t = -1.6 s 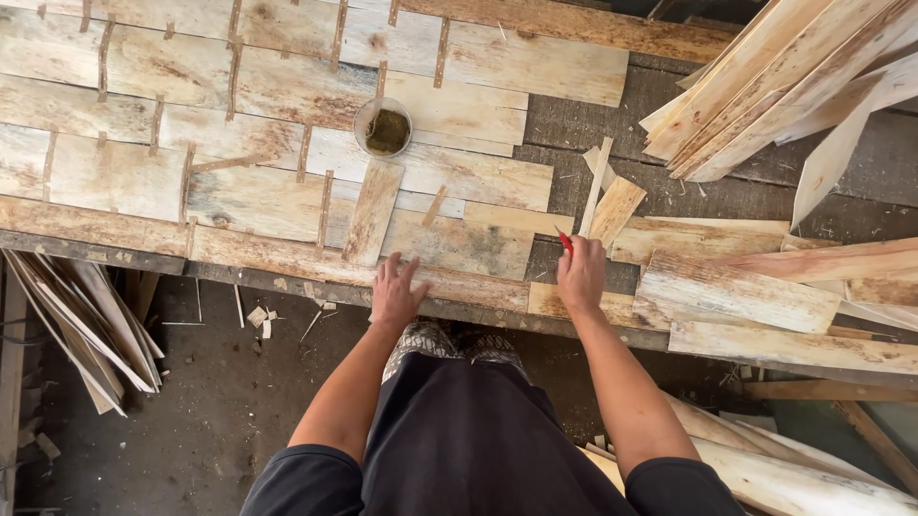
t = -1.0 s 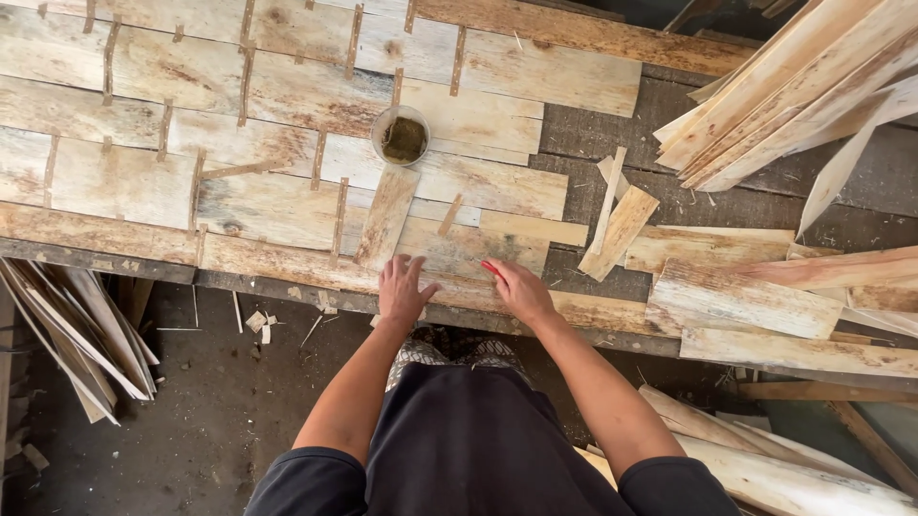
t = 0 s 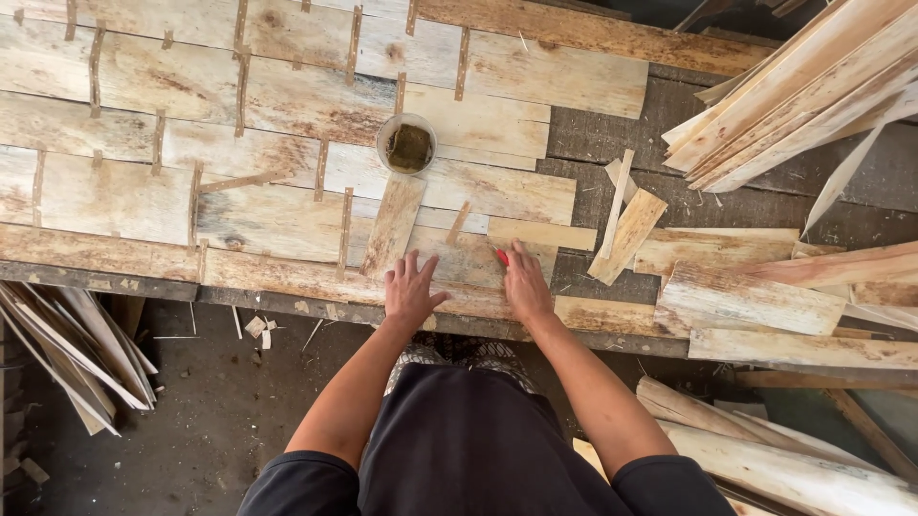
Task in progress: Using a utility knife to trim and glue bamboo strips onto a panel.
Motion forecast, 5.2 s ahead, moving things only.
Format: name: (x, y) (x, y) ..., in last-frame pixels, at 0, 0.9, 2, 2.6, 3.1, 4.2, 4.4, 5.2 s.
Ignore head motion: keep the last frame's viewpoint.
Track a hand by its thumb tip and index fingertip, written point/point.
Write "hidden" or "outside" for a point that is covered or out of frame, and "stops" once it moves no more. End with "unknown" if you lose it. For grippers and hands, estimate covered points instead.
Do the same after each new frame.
red utility knife: (505, 259) (511, 257) (447, 277) stops
left hand: (450, 298)/(433, 254) (434, 293)/(428, 251) stops
right hand: (508, 272)/(511, 249) (514, 266)/(513, 250) (451, 284)/(443, 271) (451, 283)/(442, 272) (455, 280)/(446, 274) (468, 283)/(457, 276) (468, 276)/(456, 272) (461, 281)/(450, 275)

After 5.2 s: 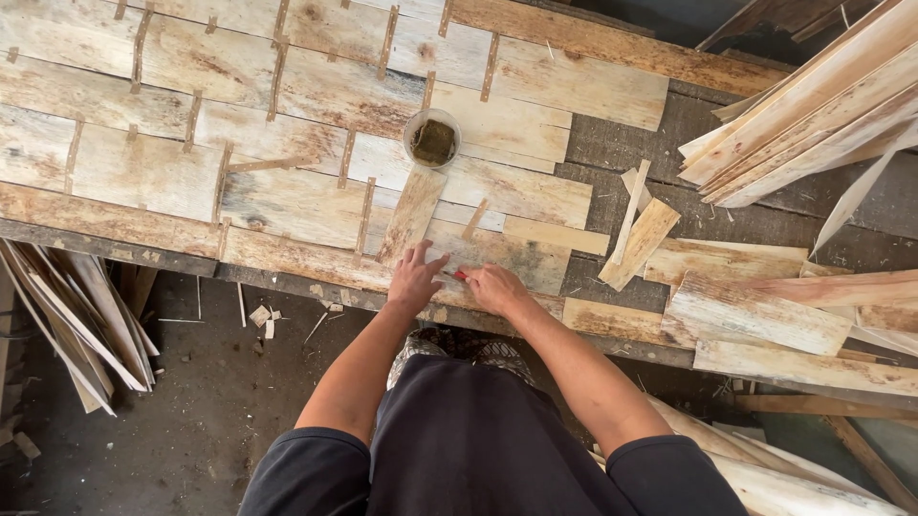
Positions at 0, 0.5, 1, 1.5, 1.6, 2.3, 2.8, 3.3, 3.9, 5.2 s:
red utility knife: (463, 275) (467, 276) (470, 275) (472, 277) (474, 277) (478, 276) (483, 277) (492, 278) (499, 281) (512, 285)
left hand: (442, 288)/(448, 255) (442, 288)/(448, 255) (441, 287)/(448, 255) (438, 289)/(452, 262) (437, 289)/(453, 262) (427, 289)/(457, 274) stops
right hand: (474, 280)/(463, 274) (478, 280)/(468, 275) (482, 278)/(472, 275) (482, 282)/(473, 277) (482, 282)/(475, 276) (491, 279)/(480, 276) (493, 281)/(483, 276) (505, 282)/(493, 278) (513, 283)/(503, 279) (527, 287)/(515, 282)

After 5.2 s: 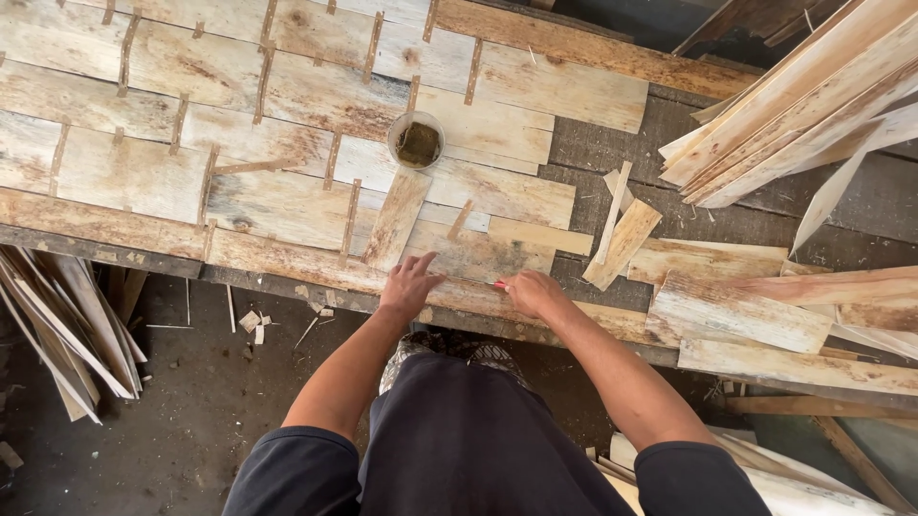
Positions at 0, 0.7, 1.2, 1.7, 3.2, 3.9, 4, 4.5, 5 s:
red utility knife: (502, 285) (515, 290) (513, 291) (517, 291) (532, 295) (535, 293) (537, 293) (548, 295) (556, 297)
left hand: (415, 290)/(445, 276) (432, 294)/(451, 283) (458, 308)/(485, 290) (459, 309)/(485, 289) (459, 311)/(488, 282) stops
right hand: (517, 287)/(505, 282) (526, 292)/(514, 289) (523, 292)/(511, 289) (529, 292)/(517, 288) (544, 294)/(529, 288) (548, 297)/(534, 290) (549, 296)/(535, 291) (563, 298)/(549, 293) (564, 298)/(554, 293)

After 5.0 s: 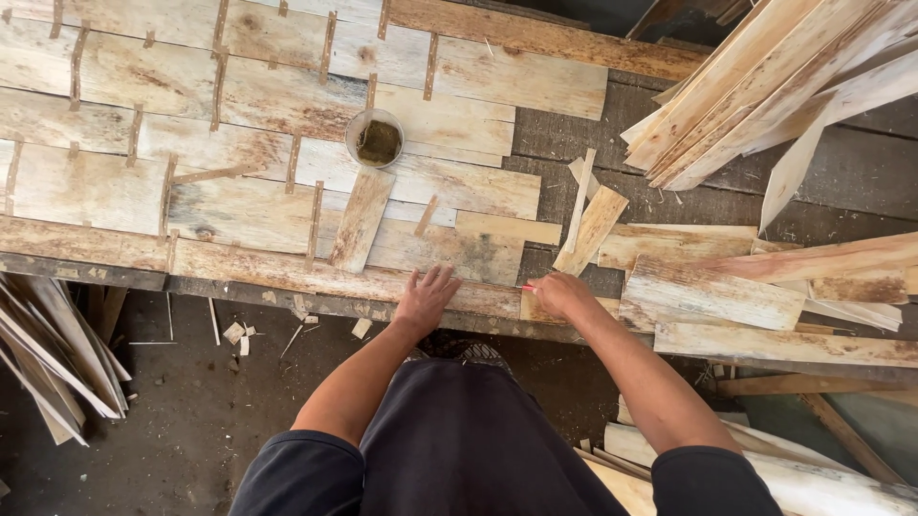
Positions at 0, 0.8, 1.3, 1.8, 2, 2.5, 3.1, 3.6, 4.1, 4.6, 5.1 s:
red utility knife: (531, 288) (557, 285) (547, 280) (560, 285) (560, 285) (552, 279) (513, 279) (500, 283) (504, 272) (538, 254) (546, 263)
left hand: (432, 304)/(460, 275) (429, 303)/(459, 271) (435, 297)/(450, 276) (438, 295)/(449, 274) (439, 296)/(450, 275) (439, 295)/(451, 275) (439, 293)/(451, 275) (439, 293)/(450, 275) (438, 294)/(449, 275) (438, 292)/(451, 276) (420, 299)/(409, 272)
right hand: (539, 289)/(530, 284) (557, 292)/(560, 279) (545, 288)/(555, 276) (483, 277)/(481, 276) (489, 268)/(492, 272) (553, 292)/(558, 274) (525, 283)/(513, 279) (514, 287)/(499, 277) (517, 283)/(503, 268) (539, 267)/(542, 248) (490, 277)/(491, 274)

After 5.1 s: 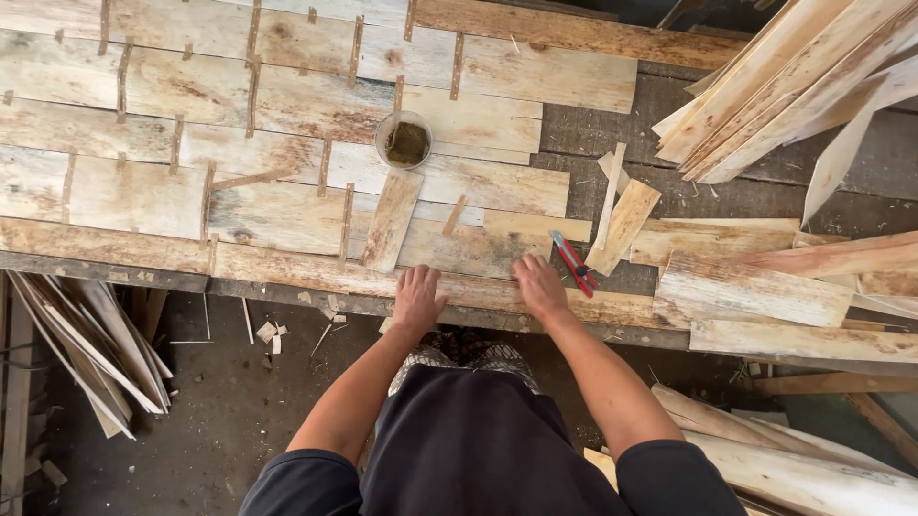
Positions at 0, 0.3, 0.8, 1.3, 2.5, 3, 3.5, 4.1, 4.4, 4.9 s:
small rectangular veneer piece: (392, 221) (392, 221) (392, 221) (392, 221) (392, 221) (392, 221) (392, 221) (387, 222) (386, 225) (352, 230)
gray-stained veneer sheet: (473, 251) (473, 251) (471, 251) (470, 252) (470, 256) (475, 254) (448, 259) stops
left hand: (447, 299)/(436, 273) (442, 299)/(444, 277) (440, 300)/(442, 278) (441, 301)/(441, 276) (437, 299)/(453, 266) (450, 298)/(458, 263) (449, 272)/(443, 259) (417, 250)/(404, 233) (392, 254)/(364, 208) (377, 243)/(348, 209)
right hand: (516, 277)/(517, 274) (570, 257)/(574, 249) (533, 269)/(541, 242) (522, 272)/(533, 237) (533, 284)/(536, 260) (534, 282)/(537, 263) (516, 264)/(522, 262) (441, 220)/(456, 197) (443, 222)/(456, 204) (446, 221)/(456, 208)

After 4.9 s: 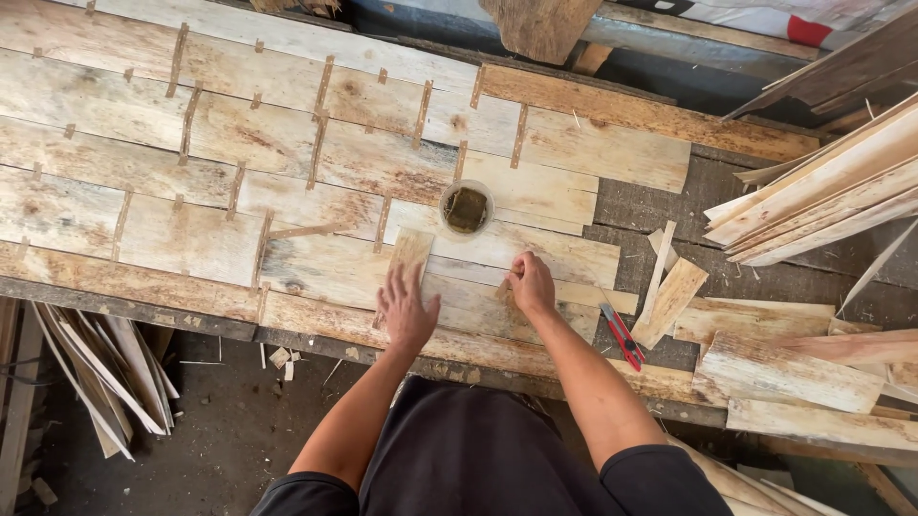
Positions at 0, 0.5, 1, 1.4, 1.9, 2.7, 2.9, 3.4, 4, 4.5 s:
short brown tape strip: (506, 284) (474, 273) (469, 245) (468, 219) (470, 206) (468, 204) (469, 202) (468, 203) (461, 214) (461, 207)
left hand: (437, 296)/(412, 262) (467, 273)/(464, 271) (461, 257)/(460, 260) (455, 230)/(453, 233) (455, 210)/(451, 212) (450, 208)/(448, 207) (450, 208)/(449, 210) (446, 212)/(447, 219) (448, 226)/(445, 228) (454, 232)/(449, 233)
right hand: (505, 277)/(517, 266) (484, 265)/(485, 263) (476, 237)/(478, 235) (475, 215)/(476, 208) (467, 210)/(489, 195) (462, 201)/(482, 197) (456, 203)/(483, 194) (462, 199)/(482, 199) (462, 197)/(479, 202) (486, 191)/(493, 197)

